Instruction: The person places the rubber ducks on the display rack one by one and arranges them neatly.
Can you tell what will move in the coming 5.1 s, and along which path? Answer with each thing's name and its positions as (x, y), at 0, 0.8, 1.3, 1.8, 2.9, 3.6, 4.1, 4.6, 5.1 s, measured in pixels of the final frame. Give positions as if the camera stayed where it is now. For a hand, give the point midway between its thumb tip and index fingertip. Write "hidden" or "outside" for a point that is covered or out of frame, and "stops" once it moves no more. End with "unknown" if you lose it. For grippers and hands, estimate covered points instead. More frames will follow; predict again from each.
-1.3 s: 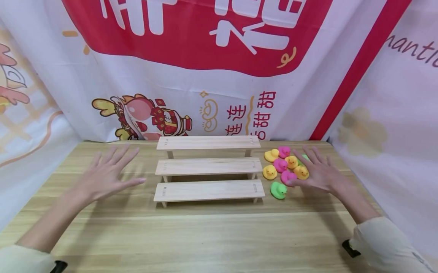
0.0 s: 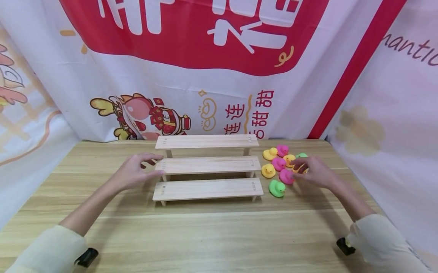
pink rubber duck: (287, 177) (287, 177) (286, 173) (283, 167) (280, 152) (276, 142) (266, 139) (254, 137) (240, 138)
right hand: (285, 172) (284, 176) (283, 172) (279, 167) (277, 151) (274, 140) (265, 135) (251, 134) (237, 135)

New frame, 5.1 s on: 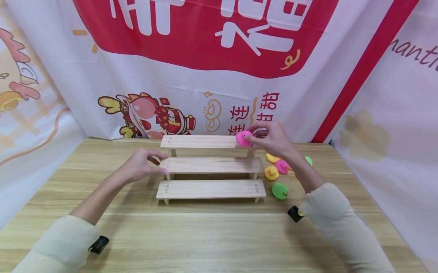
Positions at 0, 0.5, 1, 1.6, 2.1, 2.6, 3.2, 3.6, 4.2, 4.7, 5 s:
pink rubber duck: (244, 139) (232, 139) (217, 140) (195, 140) (182, 139) stops
right hand: (242, 136) (229, 136) (213, 138) (191, 137) (178, 136) (175, 134) (176, 135) (176, 135) (181, 132) (203, 132) (224, 131)

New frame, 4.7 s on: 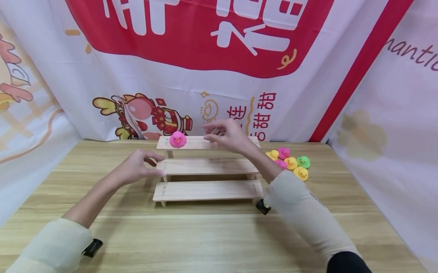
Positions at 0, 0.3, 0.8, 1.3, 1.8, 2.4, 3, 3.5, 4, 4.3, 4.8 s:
yellow rubber duck: (301, 174) (301, 174) (301, 174) (301, 174) (301, 174) (300, 174) (300, 173) (294, 167) (283, 160) (278, 156) (273, 147)
right hand: (200, 133) (220, 132) (257, 127) (275, 143) (291, 159) (296, 172) (295, 171) (290, 164) (280, 158) (276, 154) (271, 146)

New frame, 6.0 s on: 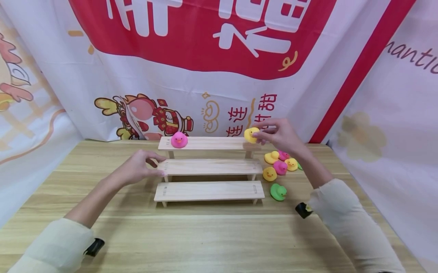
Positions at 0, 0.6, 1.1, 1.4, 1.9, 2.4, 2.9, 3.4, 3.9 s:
yellow rubber duck: (253, 135) (235, 138) (223, 139) (216, 139) (212, 139) stops
right hand: (249, 132) (232, 135) (219, 136) (213, 136) (207, 136) stops

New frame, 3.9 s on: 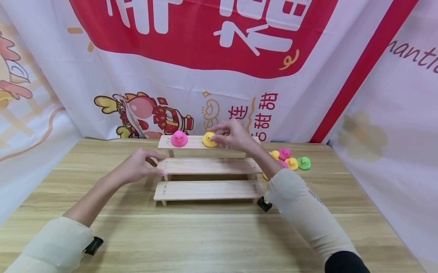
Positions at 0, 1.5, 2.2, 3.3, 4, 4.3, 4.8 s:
green rubber duck: (305, 163) hidden hidden (304, 164) (303, 161) (302, 157) (294, 151)
right hand: (206, 135) (256, 144) (278, 154) (297, 156) (298, 156) (298, 153) (289, 148)

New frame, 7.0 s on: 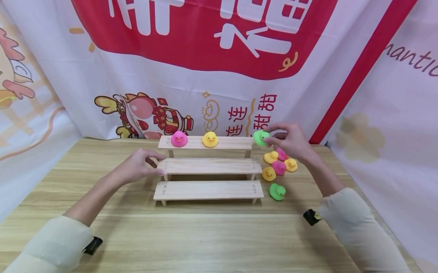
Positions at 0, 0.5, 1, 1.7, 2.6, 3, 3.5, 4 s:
green rubber duck: (261, 138) (251, 138) (242, 139) (237, 140) stops
right hand: (260, 136) (248, 136) (239, 136) (233, 136) (233, 136) (239, 132) (257, 138) (268, 152)

